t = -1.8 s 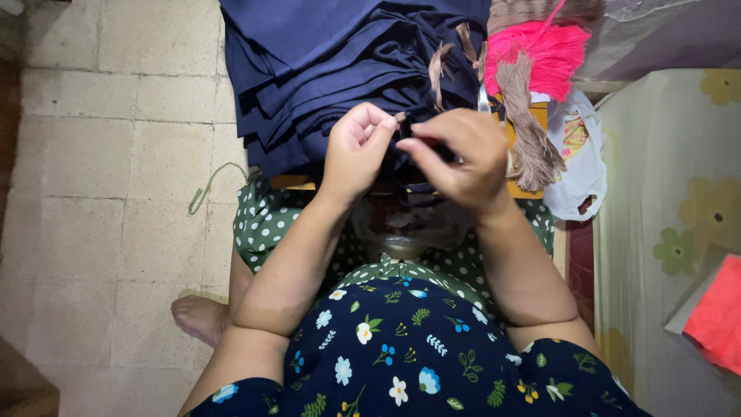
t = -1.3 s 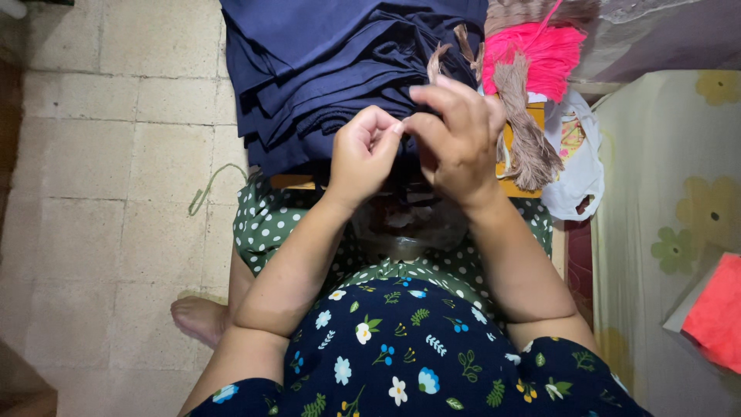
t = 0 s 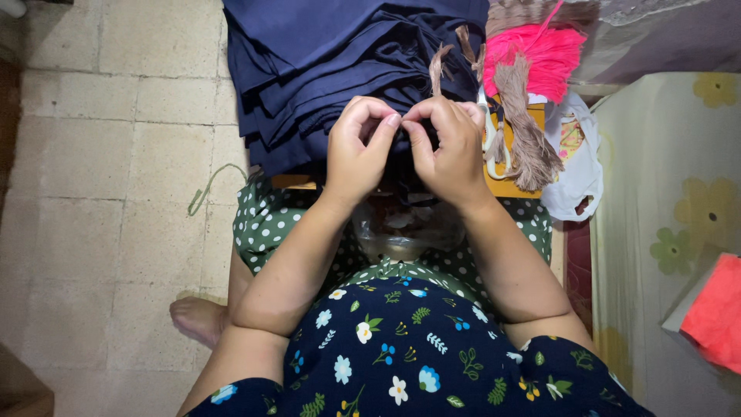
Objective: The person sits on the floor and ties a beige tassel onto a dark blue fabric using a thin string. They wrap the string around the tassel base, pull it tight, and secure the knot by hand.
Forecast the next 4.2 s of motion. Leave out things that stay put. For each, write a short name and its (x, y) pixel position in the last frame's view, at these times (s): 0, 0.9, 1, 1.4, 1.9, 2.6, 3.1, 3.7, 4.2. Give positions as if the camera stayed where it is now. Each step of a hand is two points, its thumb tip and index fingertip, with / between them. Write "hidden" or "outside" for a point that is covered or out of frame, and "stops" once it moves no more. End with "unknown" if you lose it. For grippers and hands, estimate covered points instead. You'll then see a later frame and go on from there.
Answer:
beige knotted tassel: (402, 144) (404, 145) (406, 145) (403, 144) (398, 140) (402, 134) (403, 126) (399, 132) (396, 137)
left hand: (396, 115)/(395, 118) (404, 130)/(407, 130) (406, 128)/(407, 129) (400, 132)/(400, 135) (399, 124)/(402, 125) (395, 123)/(395, 127) (376, 116)/(387, 126) (401, 125)/(402, 120) (397, 122)/(402, 122)
right hand: (404, 120)/(408, 122) (409, 130)/(410, 126) (409, 130)/(414, 128) (408, 134)/(415, 139) (403, 133)/(404, 128) (411, 120)/(408, 122) (421, 106)/(424, 116) (408, 117)/(410, 120) (398, 124)/(399, 119)

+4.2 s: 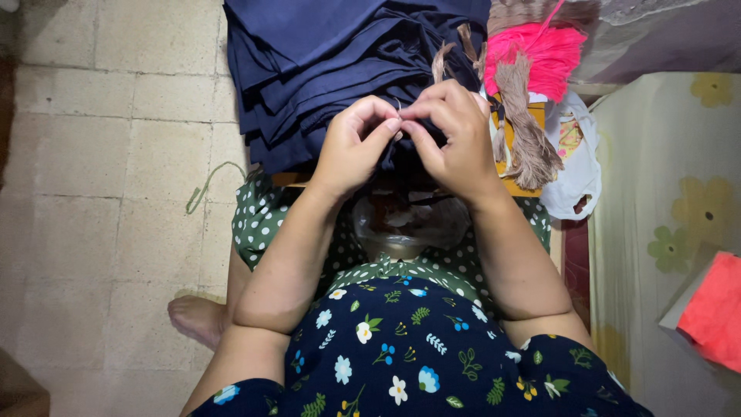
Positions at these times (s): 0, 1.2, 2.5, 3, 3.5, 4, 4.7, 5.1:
beige knotted tassel: (398, 134) (405, 136) (404, 118) (449, 68) (386, 25) stops
small beige thread bundle: (440, 63) (440, 63) (440, 63) (440, 63) (440, 78) (435, 82) (427, 89) (395, 64)
dark blue fabric tie strap: hidden hidden (406, 152) (425, 109) (373, 81) stops
left hand: (399, 119)/(404, 120) (403, 124)/(403, 131) (405, 139)/(385, 111) (405, 141)/(393, 151) (372, 115)/(365, 104) (410, 131)/(424, 116) (411, 95)/(428, 95) (400, 82)/(410, 90)
right hand: (401, 121)/(402, 116) (418, 112)/(423, 119) (409, 127)/(416, 101) (460, 46)/(464, 48) (458, 49)/(461, 50) (450, 93)/(454, 92) (420, 128)/(429, 132) (419, 127)/(425, 131)

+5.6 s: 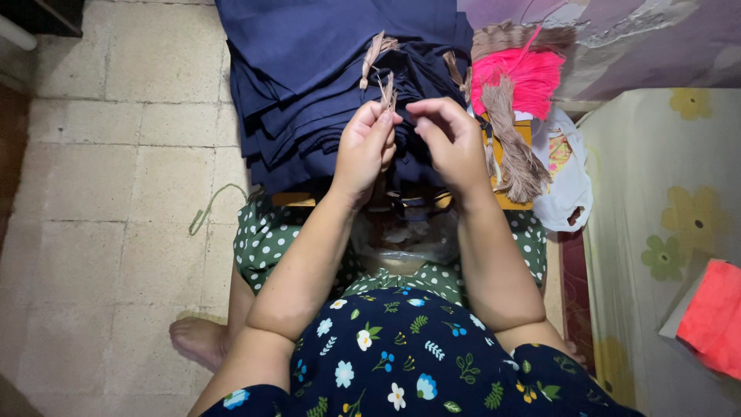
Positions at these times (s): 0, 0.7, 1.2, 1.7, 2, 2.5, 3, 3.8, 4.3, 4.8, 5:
small beige thread bundle: (387, 98) (387, 102) (388, 104) (356, 102) (361, 108) (379, 109) (384, 114) (390, 137) (421, 150) (425, 143) (422, 153)
thin beige string: hidden (402, 106) (402, 110) (424, 152) (418, 133) (406, 94) stops
left hand: (389, 112)/(399, 118) (388, 118)/(397, 123) (390, 120)/(395, 126) (363, 111)/(370, 124) (361, 115)/(372, 125) (382, 123)/(391, 126) (386, 125)/(398, 133) (358, 118)/(413, 123) (412, 140)/(427, 150) (418, 163)/(429, 172) (413, 185)/(435, 175)
right hand: (423, 127)/(408, 106) (410, 119)/(405, 120) (398, 123)/(400, 120) (477, 98)/(479, 111) (480, 94)/(480, 90) (406, 114)/(406, 118) (424, 117)/(420, 125) (441, 90)/(426, 62) (436, 126)/(419, 114) (438, 118)/(422, 102) (442, 122)/(422, 107)

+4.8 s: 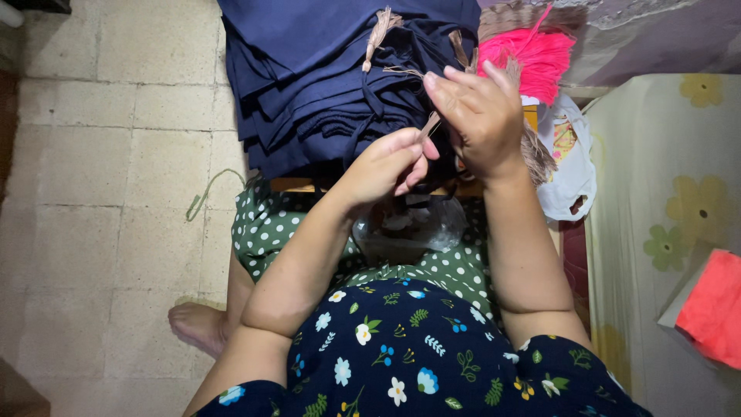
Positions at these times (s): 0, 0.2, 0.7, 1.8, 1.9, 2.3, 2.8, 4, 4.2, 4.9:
small beige thread bundle: (430, 126) (426, 138) (410, 113) (421, 138) (422, 140) (424, 136) hidden hidden (439, 130) (424, 130)
left hand: (421, 148)/(432, 157) (415, 171)/(438, 160) (408, 128)/(429, 135) (420, 139)/(435, 156) (418, 160)/(434, 159) (413, 148)/(424, 162) (424, 152)/(439, 163) (423, 140)/(429, 160) (418, 142)/(427, 161) (418, 139)/(428, 154)
right hand: (443, 100)/(427, 83) (447, 105)/(427, 88) (459, 118)/(444, 125) (424, 141)/(406, 121) (423, 134)/(412, 119) (426, 126)/(423, 105) (426, 139)/(417, 118) (424, 139)/(413, 113) (472, 114)/(453, 103) (427, 124)/(422, 113)

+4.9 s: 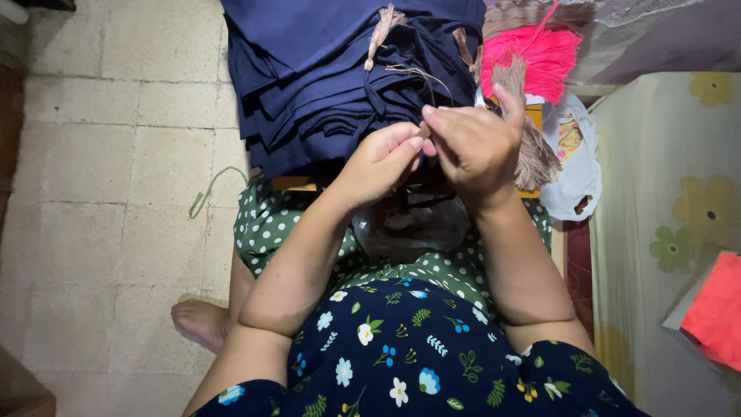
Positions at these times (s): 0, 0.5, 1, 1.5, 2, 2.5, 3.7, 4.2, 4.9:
small beige thread bundle: (425, 131) (436, 129) (425, 123) (431, 127) (431, 128) (429, 129) (374, 176) (442, 139) (441, 119)
left hand: (419, 140)/(429, 155) (422, 136)/(428, 102) (425, 129)/(444, 136) (429, 135)/(435, 140) (428, 134)/(430, 146) (427, 137)/(435, 127) (354, 99)/(382, 102) (373, 115)/(383, 115) (402, 143)/(398, 145)
right hand: (428, 125)/(423, 114) (433, 118)/(433, 112) (424, 112)/(428, 99) (435, 132)/(434, 115) (437, 123)/(436, 94) (436, 115)/(435, 112) (390, 138)/(392, 144) (485, 105)/(480, 109) (485, 86)/(478, 91)

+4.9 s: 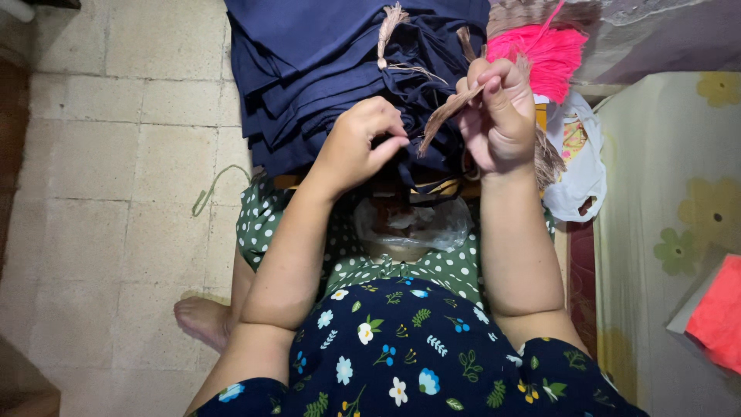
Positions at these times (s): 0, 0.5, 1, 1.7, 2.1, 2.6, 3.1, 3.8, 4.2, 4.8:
small beige thread bundle: (446, 114) (416, 196) (439, 139) (479, 103) (466, 108) (441, 118) (459, 106) (455, 123) (447, 119) (462, 120)
dark blue fabric tie strap: (386, 87) (377, 85) (366, 83) (372, 68) (372, 69) (378, 85) stops
dark blue fabric tie strap: hidden hidden hidden (453, 113) (439, 120) (477, 140) (433, 111) (427, 126) (424, 124) (426, 109)
left hand: (406, 138)/(402, 140) (387, 115)/(385, 113) (372, 116)/(363, 112) (374, 107)/(391, 111) (390, 116)/(396, 110) (404, 118)/(419, 94) (405, 132)/(419, 127) (442, 154)/(435, 112) (419, 137)/(434, 108) (410, 118)/(410, 129)
right hand: (491, 80)/(484, 85) (418, 172)/(420, 174) (469, 110)/(470, 119) (528, 71)/(523, 80) (510, 73)/(503, 81) (481, 82)/(473, 92) (500, 68)/(494, 77) (482, 82)/(477, 90) (470, 88)/(467, 93) (463, 103)/(461, 103)

